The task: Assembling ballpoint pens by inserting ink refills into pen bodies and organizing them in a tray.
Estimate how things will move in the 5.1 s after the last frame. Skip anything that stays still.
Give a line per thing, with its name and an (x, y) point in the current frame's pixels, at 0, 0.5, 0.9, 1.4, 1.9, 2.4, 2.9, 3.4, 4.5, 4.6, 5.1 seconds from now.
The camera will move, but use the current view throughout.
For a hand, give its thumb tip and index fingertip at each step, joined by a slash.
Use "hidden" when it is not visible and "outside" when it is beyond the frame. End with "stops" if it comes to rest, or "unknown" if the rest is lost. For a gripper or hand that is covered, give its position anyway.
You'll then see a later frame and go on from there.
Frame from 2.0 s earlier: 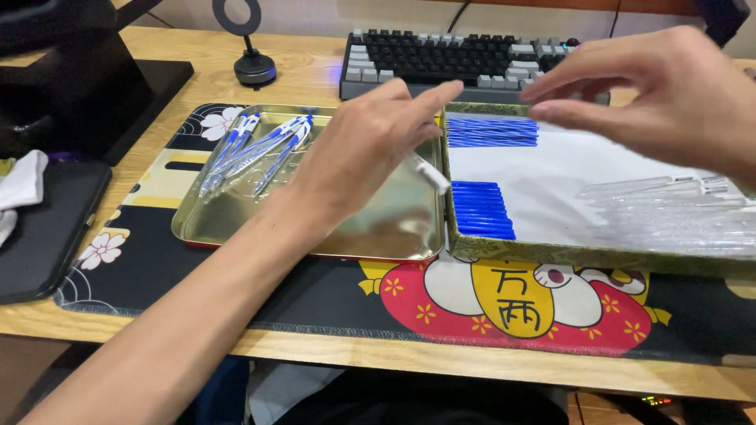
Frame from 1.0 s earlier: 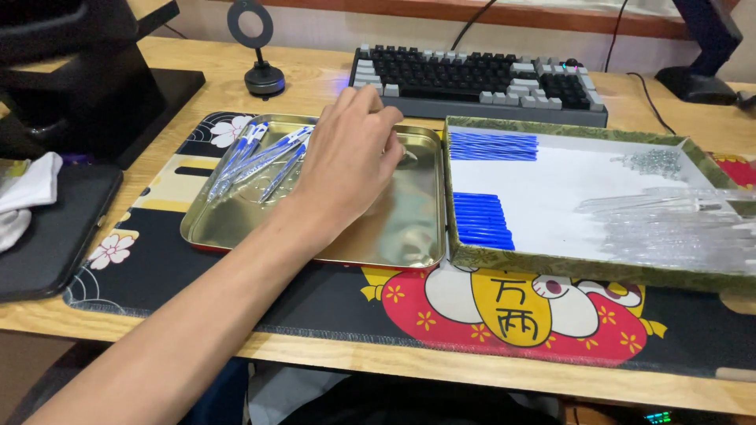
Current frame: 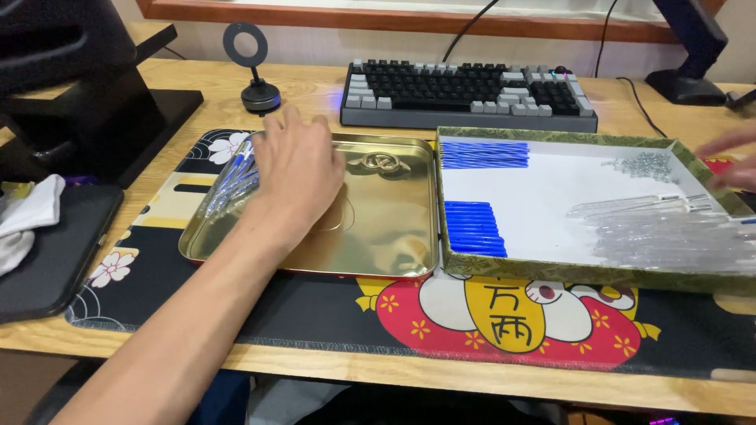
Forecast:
clear ballpoint pen with white and blue clip: hidden (350, 152) (414, 128) (436, 134) (439, 109) (439, 109) (443, 111) (443, 124) (479, 126) (486, 125) (470, 114)
blue pen plunger: hidden hidden (426, 121) (465, 103) (511, 82) (485, 79) (493, 79) (489, 95) (543, 95) (553, 92) (545, 94)
left hand: (327, 153)/(323, 143) (313, 164)/(323, 163) (416, 131)/(409, 143) (437, 142)/(459, 115) (422, 131)/(440, 144) (415, 127)/(431, 164) (418, 126)/(438, 159) (426, 140)/(434, 171) (438, 144)/(440, 190) (442, 142)/(444, 191) (430, 133)/(436, 180)

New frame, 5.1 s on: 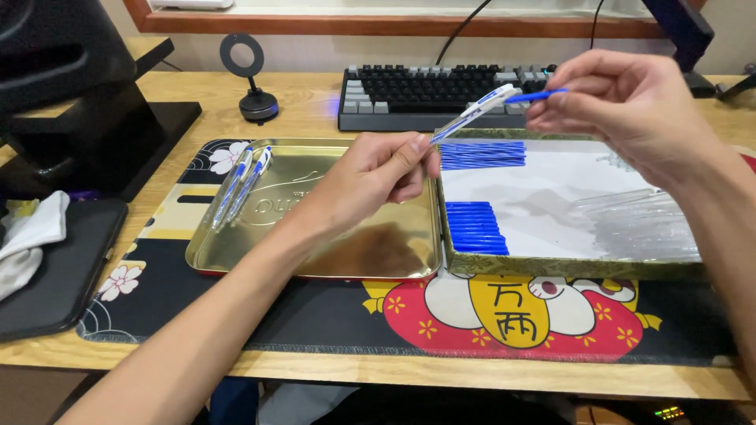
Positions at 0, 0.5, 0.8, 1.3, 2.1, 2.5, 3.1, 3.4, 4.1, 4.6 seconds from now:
clear ballpoint pen with white and blue clip: (463, 119) (464, 120) (464, 124) (455, 155) (453, 162) (437, 148) (412, 120) (413, 113) (401, 109) (404, 114)
blue pen plunger: (535, 96) (470, 197) (468, 204) (471, 204) (471, 204) (471, 204) hidden hidden hidden hidden
blue ink refill: hidden hidden hidden hidden (489, 177) (499, 156) (512, 127) (510, 134) (477, 138) (478, 144)
left hand: (425, 139)/(432, 184) (430, 138)/(440, 181) (431, 141)/(442, 179) (435, 168)/(436, 181) (414, 145)/(439, 144) (403, 144)/(423, 129) (384, 128)/(394, 121) (382, 124)/(390, 118) (379, 123)/(385, 115) (382, 127)/(385, 125)
right hand: (550, 106)/(547, 92) (495, 186)/(484, 190) (492, 205)/(477, 206) (503, 178)/(481, 160) (502, 187)/(488, 180) (522, 174)/(514, 176) (560, 145)/(555, 149) (558, 144)/(555, 149) (518, 141)/(518, 137) (513, 146)/(526, 142)

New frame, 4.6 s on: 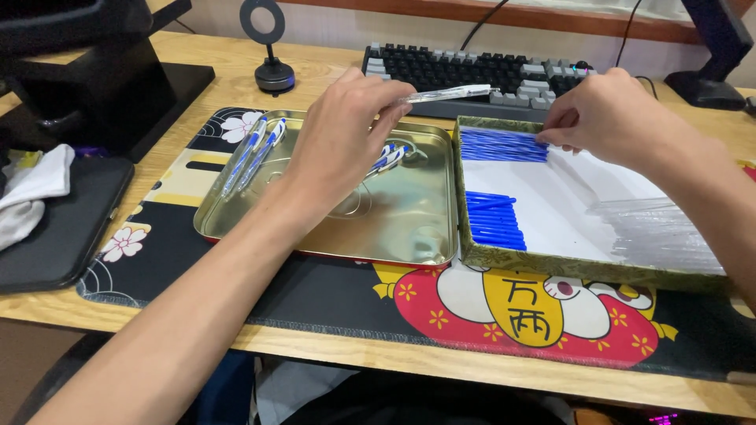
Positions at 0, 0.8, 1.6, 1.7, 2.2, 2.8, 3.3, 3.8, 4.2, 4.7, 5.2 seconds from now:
clear ballpoint pen with white and blue clip: (435, 96) (439, 117) (440, 115) (440, 115) (443, 116) (441, 116) (444, 118) (472, 141) (485, 149) (674, 192) (666, 198)
left hand: (410, 108)/(413, 106) (403, 119)/(422, 106) (408, 111)/(421, 109) (407, 112)/(421, 107) (408, 114)/(422, 108) (410, 114)/(420, 114) (413, 118)/(425, 109) (439, 148)/(458, 127) (457, 164)/(470, 118) (444, 140)/(463, 83) (445, 140)/(460, 87)
right hand: (538, 142)/(552, 139) (500, 156)/(491, 132) (506, 177)/(509, 177) (527, 172)/(530, 172) (551, 166)/(549, 160) (552, 172)/(554, 174) (648, 150)/(663, 153) (558, 134)/(547, 112) (534, 165)/(527, 156) (730, 193)/(717, 185) (731, 205)/(710, 198)

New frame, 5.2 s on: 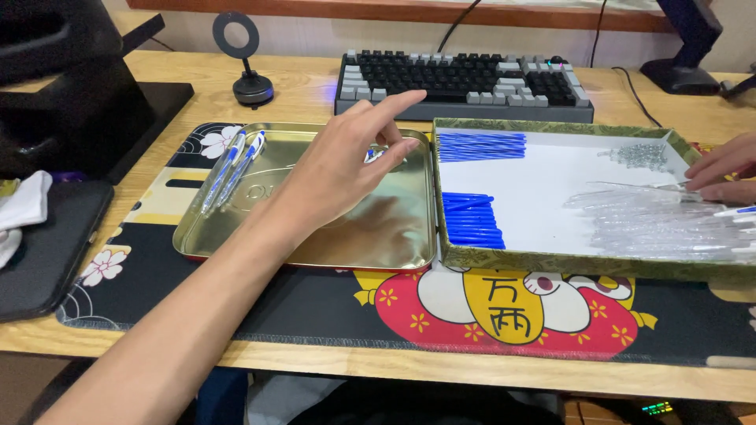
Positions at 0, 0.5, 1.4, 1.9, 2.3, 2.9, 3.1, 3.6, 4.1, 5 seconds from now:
clear ballpoint pen with white and blue clip: (370, 155) (375, 155) (387, 155) (408, 131) (398, 106) (407, 112) (406, 114) (418, 124) (406, 115) (406, 122)
blue pen plunger: hidden hidden (407, 151) (442, 121) (430, 82) (443, 87) (445, 90) (490, 98) (529, 106) (459, 215)
blue ink refill: hidden hidden hidden hidden hidden hidden hidden hidden (468, 96) (455, 106)
left hand: (414, 147)/(424, 94) (376, 134)/(378, 150) (401, 161)/(402, 155) (418, 141)/(428, 111) (399, 116)/(403, 129) (414, 119)/(428, 116) (415, 122)/(429, 119) (420, 132)/(429, 120) (404, 124)/(403, 139) (409, 131)/(411, 134)
right hand: (710, 191)/(689, 184) (686, 176)/(674, 178) (443, 163)/(439, 159) (431, 134)/(435, 121) (422, 128)/(415, 129) (416, 151)/(437, 184) (411, 156)/(437, 186) (456, 112)/(457, 95) (548, 113)/(544, 96) (481, 221)/(467, 209)

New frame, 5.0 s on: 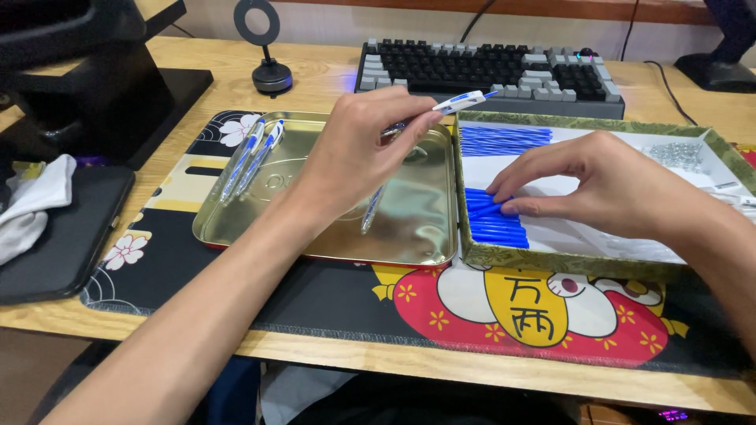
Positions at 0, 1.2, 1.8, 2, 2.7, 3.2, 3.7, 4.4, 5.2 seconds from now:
clear ballpoint pen with white and blue clip: (437, 110) (434, 114) (433, 112) (434, 113) (447, 127) (439, 115) (431, 110) (428, 113) (431, 116)
blue pen plunger: (486, 209) (488, 194) (485, 202) (485, 205) hidden hidden hidden hidden hidden
blue ink refill: (490, 94) (488, 98) (489, 96) (489, 98) (498, 118) (529, 103) (518, 115) (507, 126) (482, 162)
left hand: (440, 120)/(441, 123) (442, 120)/(440, 125) (442, 119)/(444, 119) (441, 122)/(446, 120) (449, 138)/(457, 122) (441, 126)/(446, 114) (438, 116)/(437, 114) (436, 118)/(435, 117) (439, 125)/(441, 121)
right hand: (510, 215)/(494, 203) (508, 177)/(491, 179) (498, 195)/(476, 196) (497, 206)/(479, 206) (509, 153)/(483, 132) (582, 106)/(574, 100) (576, 113)/(569, 115) (551, 132)/(546, 112) (508, 181)/(504, 180)

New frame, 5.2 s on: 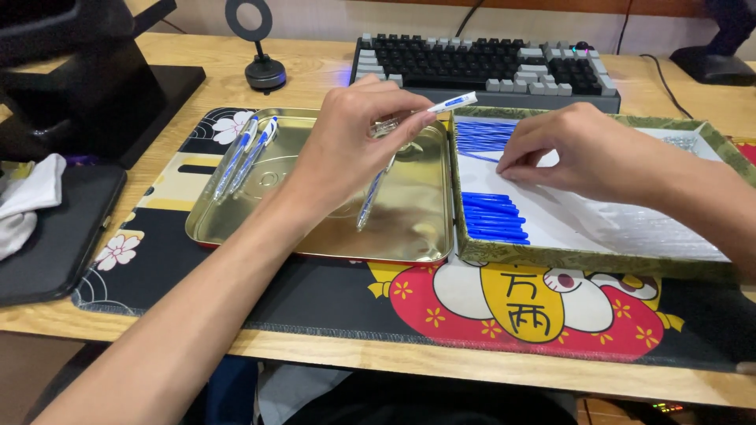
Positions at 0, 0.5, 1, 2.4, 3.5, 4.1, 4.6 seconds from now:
clear ballpoint pen with white and blue clip: (428, 111) (425, 111) (427, 115) (461, 146) (470, 139) (566, 134) (671, 182)
left hand: (436, 120)/(439, 116) (436, 119)/(435, 117) (435, 124)/(438, 119) (440, 138)/(450, 139) (462, 146)/(459, 132) (459, 128)/(461, 130) (457, 128)/(429, 156)
right hand: (505, 176)/(502, 175) (490, 161)/(486, 157) (501, 167)/(498, 168) (516, 155)/(506, 151) (624, 103)/(627, 94) (623, 150)/(617, 129) (736, 195)/(717, 182)

